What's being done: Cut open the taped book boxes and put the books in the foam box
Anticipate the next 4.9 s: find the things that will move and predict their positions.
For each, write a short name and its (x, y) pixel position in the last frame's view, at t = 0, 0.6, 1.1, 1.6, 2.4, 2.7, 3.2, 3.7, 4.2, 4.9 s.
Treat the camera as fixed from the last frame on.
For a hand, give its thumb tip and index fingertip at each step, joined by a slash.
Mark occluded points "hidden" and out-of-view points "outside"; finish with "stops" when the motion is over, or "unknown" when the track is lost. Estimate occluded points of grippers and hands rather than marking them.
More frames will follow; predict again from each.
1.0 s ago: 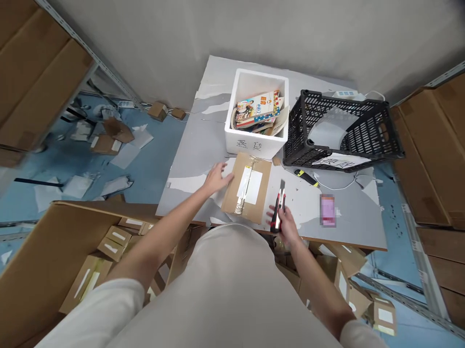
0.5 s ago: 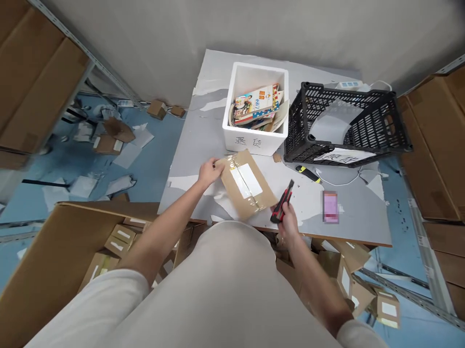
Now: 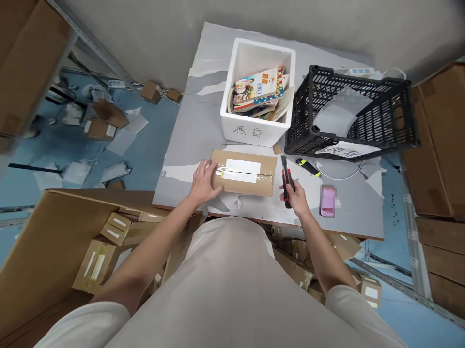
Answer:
red and black utility knife: (287, 183) (290, 198) (293, 210) (284, 213) (265, 220) stops
left hand: (225, 187)/(217, 165) (237, 196)/(229, 161) (237, 196)/(229, 160) (236, 195)/(230, 164) (233, 206)/(236, 187) (231, 210)/(235, 189) (230, 187)/(230, 170) (227, 159)/(230, 152) (236, 177)/(241, 173) (222, 187)/(211, 155)
right hand: (286, 182)/(286, 177) (287, 202)/(286, 188) (290, 215)/(282, 201) unknown

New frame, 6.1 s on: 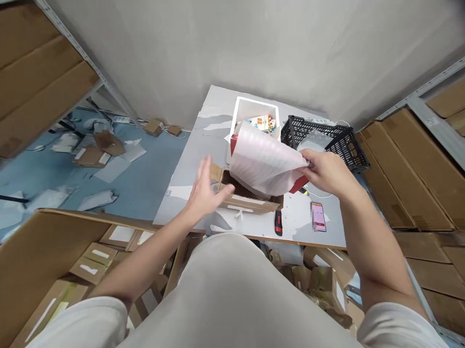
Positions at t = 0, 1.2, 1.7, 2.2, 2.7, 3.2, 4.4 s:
red paperback book: (267, 162) (192, 165) (209, 168) (266, 174) (236, 190) (258, 170) (267, 182)
white foam wrapping sheet: (264, 162) (184, 158) (175, 155) (192, 196) (186, 201) stops
right hand: (301, 167)/(296, 164) (245, 183)/(237, 171) (223, 184)/(227, 180) (280, 200)/(284, 192) (259, 219)/(258, 213) (299, 179)/(295, 168) (293, 156)/(287, 149)

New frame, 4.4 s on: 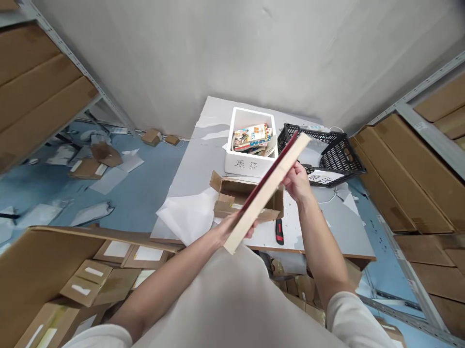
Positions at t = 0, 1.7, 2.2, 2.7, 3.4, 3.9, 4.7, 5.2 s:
red paperback book: (266, 192) (262, 195) (269, 179) (261, 152) (252, 125) stops
left hand: (243, 208)/(256, 212) (228, 218)/(233, 213) (227, 192)/(232, 186) (211, 203)/(206, 198) (224, 214)/(223, 204) (227, 217)/(220, 193) (225, 214)/(221, 200) (224, 205)/(221, 195)
right hand: (291, 167)/(285, 159) (297, 171)/(289, 172) (304, 160)/(300, 159) unknown

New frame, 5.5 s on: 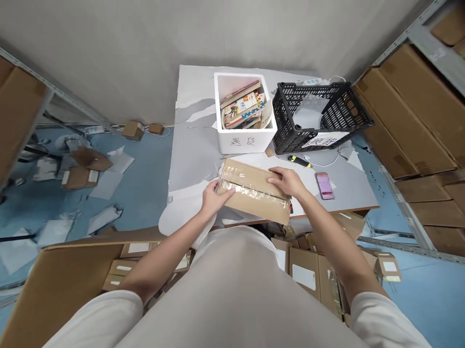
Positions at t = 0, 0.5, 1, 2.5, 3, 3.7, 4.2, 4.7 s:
taped cardboard box with white labels: (255, 191) (261, 195) (266, 200) outside (397, 320) hidden hidden hidden
white foam wrapping sheet: (183, 215) (183, 215) (183, 215) (359, 299) (333, 268) hidden hidden hidden
taped cardboard box with two narrow white strips: (120, 275) (120, 275) (120, 275) (120, 275) (120, 275) (120, 275) (120, 275) (115, 285)
left hand: (232, 190)/(225, 183) (241, 198)/(231, 190) (244, 194)/(234, 187) (351, 254)/(351, 245) (353, 243)/(356, 238) (209, 239)/(205, 231) (128, 330)/(124, 333) unknown
right hand: (268, 179)/(268, 170) (264, 194)/(263, 176) (290, 185)/(284, 184) outside (395, 332)/(390, 316) (266, 201)/(258, 196) (146, 272)/(132, 275) (146, 280)/(139, 273)

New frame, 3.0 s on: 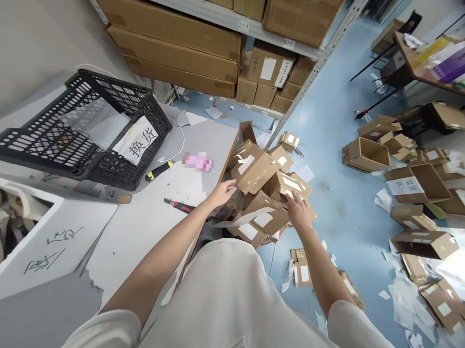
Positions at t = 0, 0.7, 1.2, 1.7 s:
left hand: (234, 189)/(236, 180) outside outside unknown
right hand: (291, 203)/(285, 195) (132, 278)/(125, 281) outside outside

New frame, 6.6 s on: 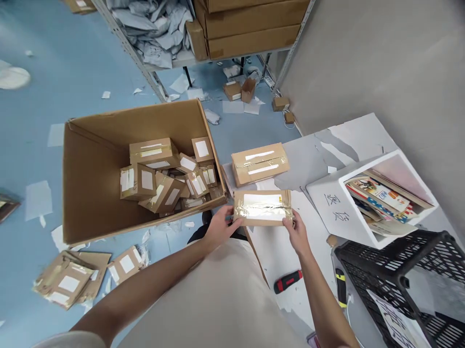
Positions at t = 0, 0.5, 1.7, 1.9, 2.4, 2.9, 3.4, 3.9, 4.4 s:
taped cardboard box with white labels: (262, 207) (269, 190) hidden hidden (269, 193) stops
taped cardboard box with white labels: (196, 183) (196, 183) (197, 184) (194, 189) (186, 185) (150, 193) (286, 250) (292, 248) (288, 245)
left hand: (241, 220)/(238, 210) (259, 206)/(250, 199) (200, 192)/(199, 194) (190, 198)/(189, 200) unknown
right hand: (286, 219)/(288, 208) (289, 194)/(289, 186) (197, 181)/(196, 172) (194, 179)/(197, 175) (192, 178)/(200, 177) (182, 204)/(193, 186) (304, 299)/(313, 284) (300, 283)/(306, 276) (286, 274)/(297, 272)

